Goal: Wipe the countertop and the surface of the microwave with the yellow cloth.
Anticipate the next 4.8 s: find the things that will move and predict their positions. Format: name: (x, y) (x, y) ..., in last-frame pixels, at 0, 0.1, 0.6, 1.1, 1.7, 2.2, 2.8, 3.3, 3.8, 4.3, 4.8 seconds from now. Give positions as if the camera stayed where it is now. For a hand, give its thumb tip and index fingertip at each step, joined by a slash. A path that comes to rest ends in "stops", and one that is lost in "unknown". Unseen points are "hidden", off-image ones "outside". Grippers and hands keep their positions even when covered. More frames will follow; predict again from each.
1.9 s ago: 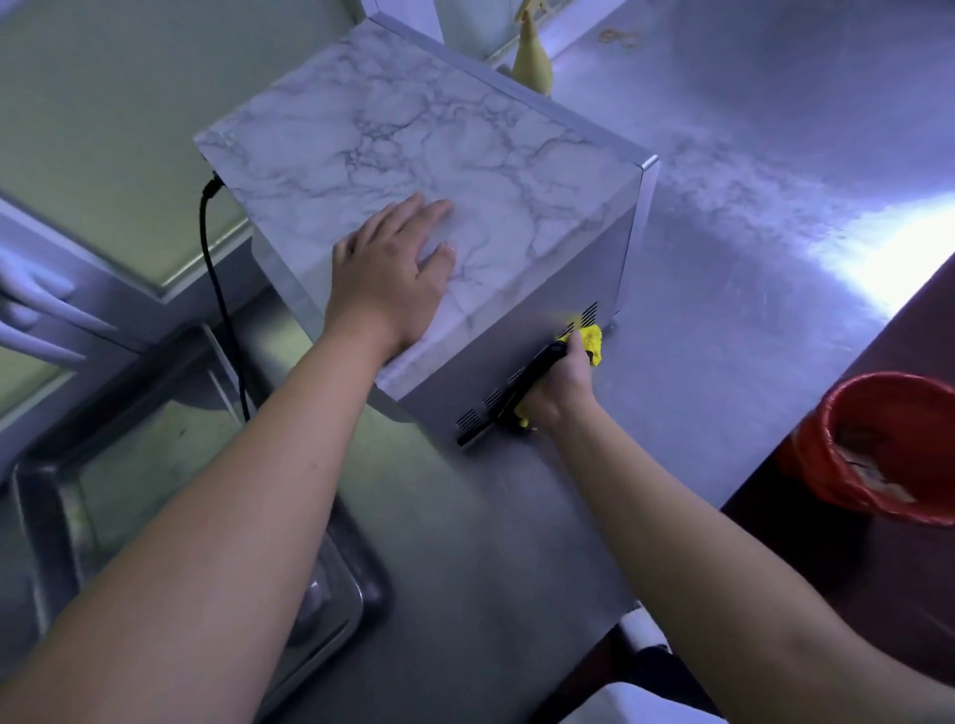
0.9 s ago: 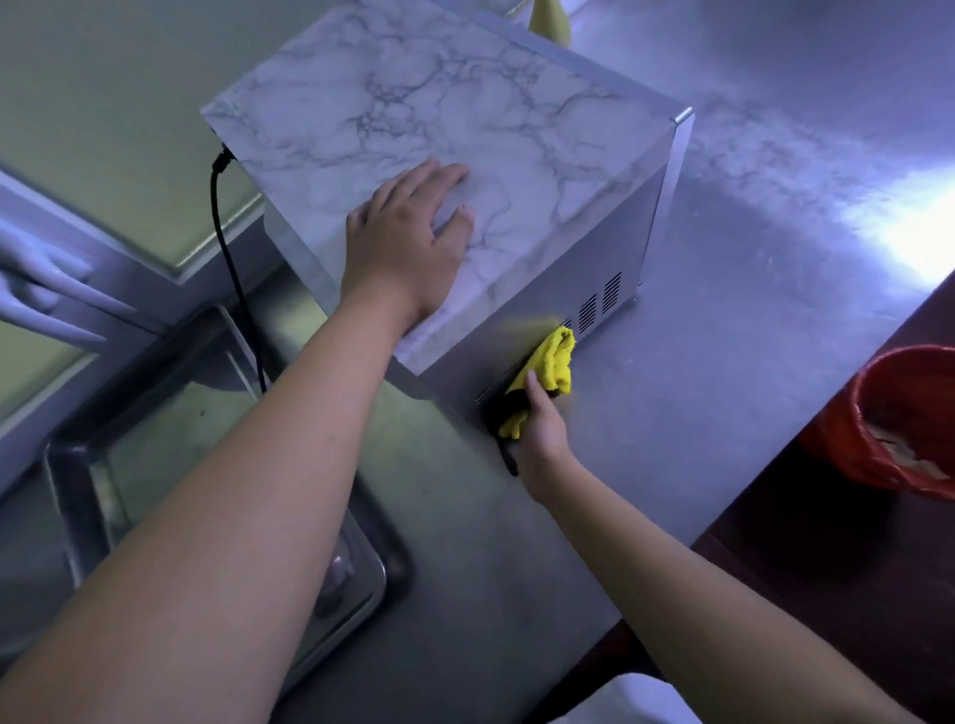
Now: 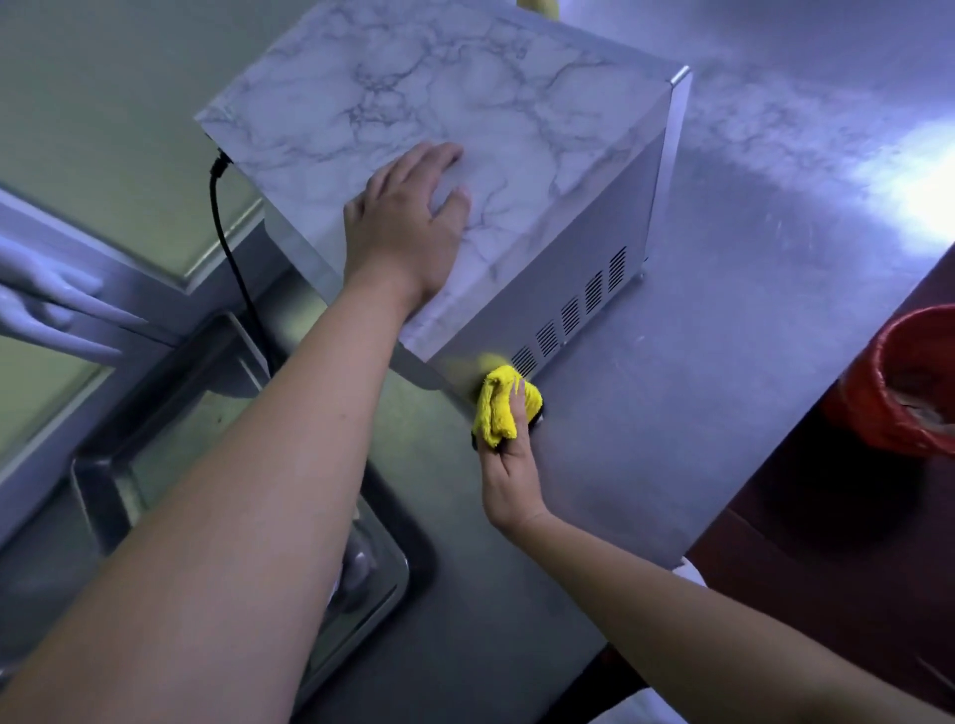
yellow cloth with black trim: (503, 406) (505, 403) (685, 256) (544, 342) (558, 461) (671, 404) (872, 144) (817, 224) stops
microwave with marble-pattern top: (448, 179) (448, 179) (448, 179) (448, 179) (448, 179) (448, 179) (448, 179) (448, 179) (464, 196) (429, 240) (412, 283)
left hand: (456, 188)/(454, 147) (456, 189)/(454, 148) (454, 190)/(452, 151) (456, 190)/(451, 147) (455, 183)/(448, 143) (457, 191)/(449, 152) (453, 197)/(438, 163) (435, 214)/(386, 203) (428, 275)/(387, 288) (326, 354)/(306, 348) (250, 403)/(219, 439)
right hand: (477, 429)/(506, 376) (487, 417)/(500, 385) (692, 240)/(682, 236) (525, 346)/(527, 350) (575, 434)/(561, 440) (709, 369)/(688, 370) (831, 180)/(814, 158) (735, 150)/(722, 136) (627, 75)/(618, 95) (601, 209)/(608, 245) (589, 279)/(590, 258)

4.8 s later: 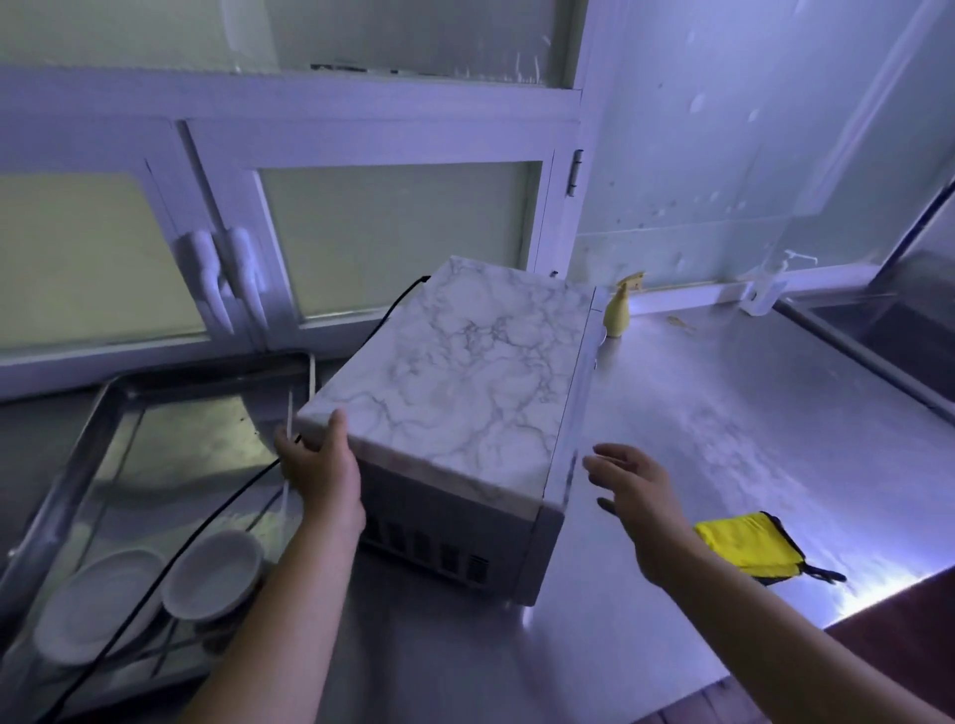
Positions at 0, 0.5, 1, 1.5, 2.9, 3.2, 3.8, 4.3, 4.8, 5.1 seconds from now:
yellow cloth with black trim: (754, 546) (754, 546) (754, 546) (754, 546) (754, 546) (754, 546) (754, 546) (754, 546) (757, 539) (790, 526)
microwave with marble-pattern top: (463, 411) (466, 415) (459, 410) (536, 420) (498, 350) (492, 343) (485, 345) stops
left hand: (344, 410)/(294, 421) (507, 441)/(446, 427) (509, 441)/(468, 420) (463, 442)/(429, 413) (399, 348)/(378, 360) (394, 345)/(372, 360) (492, 479)/(496, 472) (714, 578)/(716, 568) (728, 551)/(724, 535) (769, 511)/(766, 502)
right hand: (582, 462)/(588, 453) (587, 312)/(595, 304) (573, 283)/(577, 291) (709, 354)/(725, 365) (614, 329)/(605, 316) (606, 322)/(598, 311) (721, 522)/(714, 524) (828, 597)/(823, 578) (802, 578)/(778, 555) (817, 548)/(811, 529)

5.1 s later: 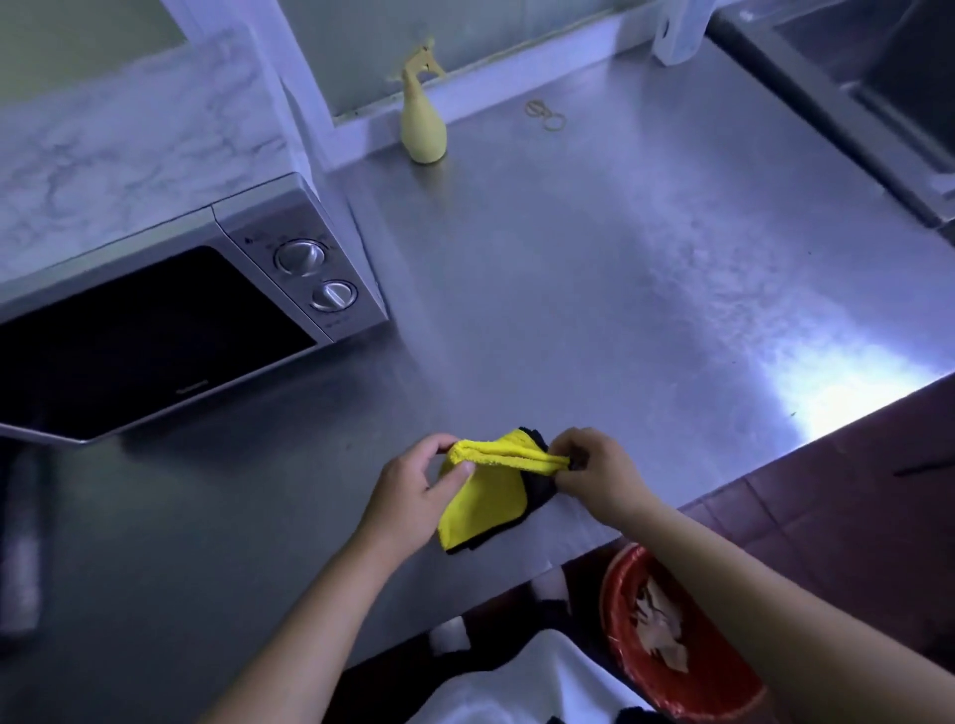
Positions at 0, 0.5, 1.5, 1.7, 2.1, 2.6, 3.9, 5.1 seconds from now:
yellow cloth with black trim: (495, 481) (465, 499) (460, 473) (454, 468) (461, 473) (456, 469) (464, 473) (471, 447)
left hand: (469, 465)/(468, 452) (425, 506)/(429, 470) (440, 536)/(435, 507) (428, 523)/(430, 524) (456, 574)/(451, 554) (437, 528)/(433, 522) (444, 556)/(448, 541) (409, 443)/(400, 436)
right hand: (565, 481)/(553, 464) (566, 473)/(548, 469) (545, 492)/(536, 462) (541, 479)/(532, 470) (551, 480)/(545, 477) (536, 460)/(535, 451) (550, 479)/(551, 459) (509, 414)/(510, 409)

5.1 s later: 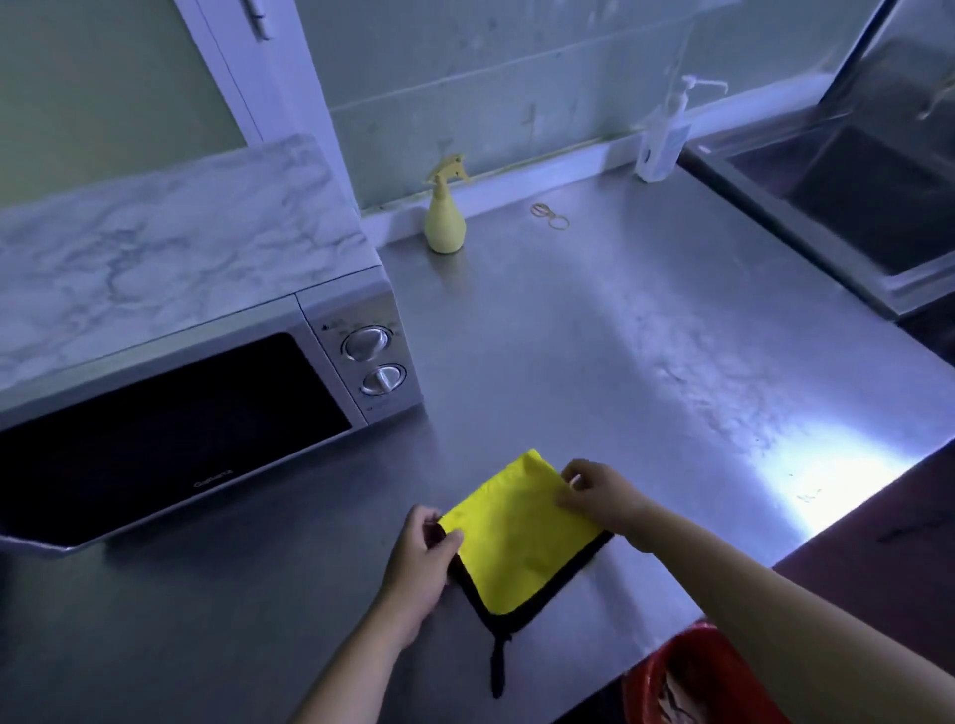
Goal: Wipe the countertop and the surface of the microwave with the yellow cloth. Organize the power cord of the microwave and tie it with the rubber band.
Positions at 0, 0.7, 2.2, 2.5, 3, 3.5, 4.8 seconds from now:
yellow cloth with black trim: (521, 534) (602, 292) (613, 200) stops
yellow rubber band: (558, 222) (558, 222) (558, 222) (566, 231) (616, 332) (342, 479) outside
left hand: (459, 533)/(450, 526) (577, 290)/(571, 274) (564, 266)/(530, 234) (562, 270)/(530, 236) (519, 392)/(535, 376) (131, 649)/(135, 630) outside
right hand: (559, 497)/(560, 492) (646, 265)/(631, 251) (568, 216)/(564, 218) (579, 223)/(578, 224) (589, 338)/(587, 315) (352, 484)/(337, 481) outside/(0, 321)

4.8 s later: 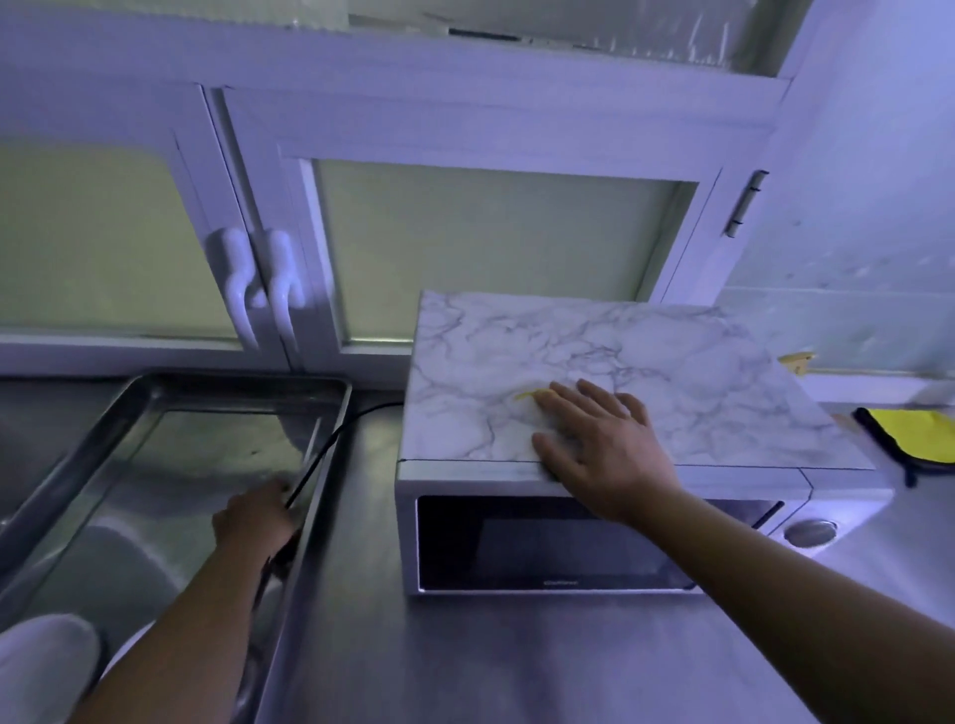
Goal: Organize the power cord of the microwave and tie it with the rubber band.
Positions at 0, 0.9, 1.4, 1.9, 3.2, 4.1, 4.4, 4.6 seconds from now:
black power cord: (316, 460) outside outside outside outside outside outside outside
yellow rubber band: (528, 394) (547, 402) stops
left hand: (296, 507)/(289, 487) outside (899, 35)/outside (720, 323)/(659, 307) (947, 376)/outside outside outside/(937, 556) outside
right hand: (541, 435)/(539, 396) (561, 434)/(549, 415) (851, 179)/(739, 246) outside outside outside outside outside

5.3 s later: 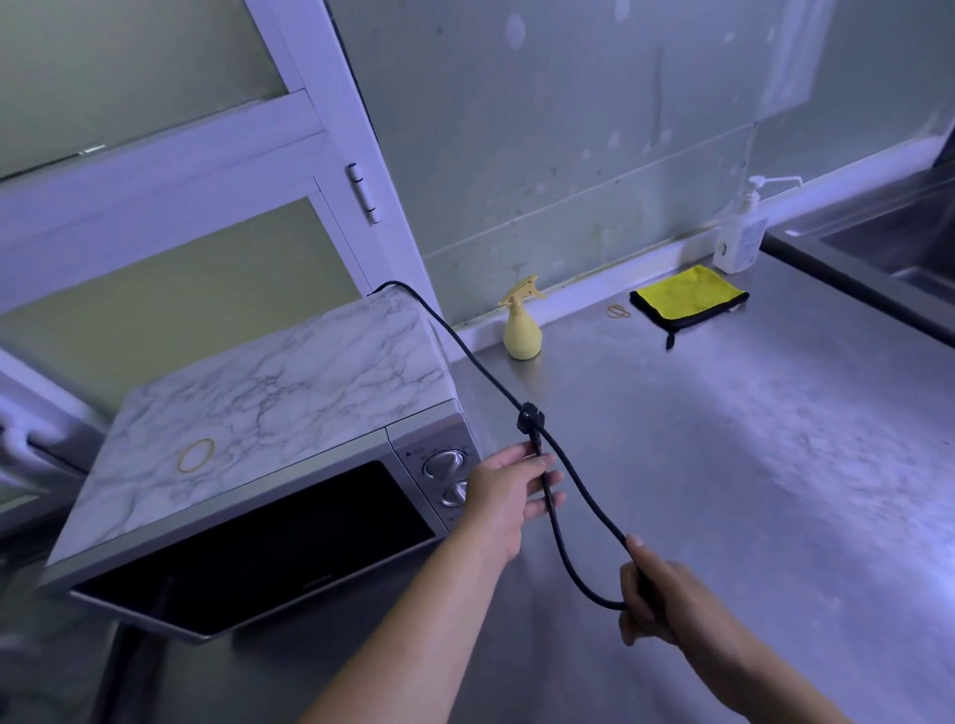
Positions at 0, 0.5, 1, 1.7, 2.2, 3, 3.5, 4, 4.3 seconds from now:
black power cord: (575, 478) (559, 491) (533, 449) (519, 307) (461, 292) (441, 336) (447, 340) (412, 339) (444, 334)
yellow rubber band: (195, 455) (195, 455) (195, 455) (195, 455) (195, 455) (205, 448) (211, 444) (388, 383) (417, 373)
left hand: (551, 465)/(548, 450) (554, 449)/(559, 454) (547, 429)/(549, 423) (500, 294)/(555, 337) (495, 310)/(500, 316) (213, 425)/(218, 433) (198, 443)/(198, 456) (396, 381)/(390, 376) (395, 378)/(418, 378)
right hand: (626, 539)/(650, 615) (592, 541)/(605, 605) (515, 380)/(527, 401) (527, 330)/(529, 299) (495, 360)/(508, 323) (444, 370)/(438, 386) (450, 373)/(436, 385) (409, 370)/(400, 381) (444, 356)/(427, 371)

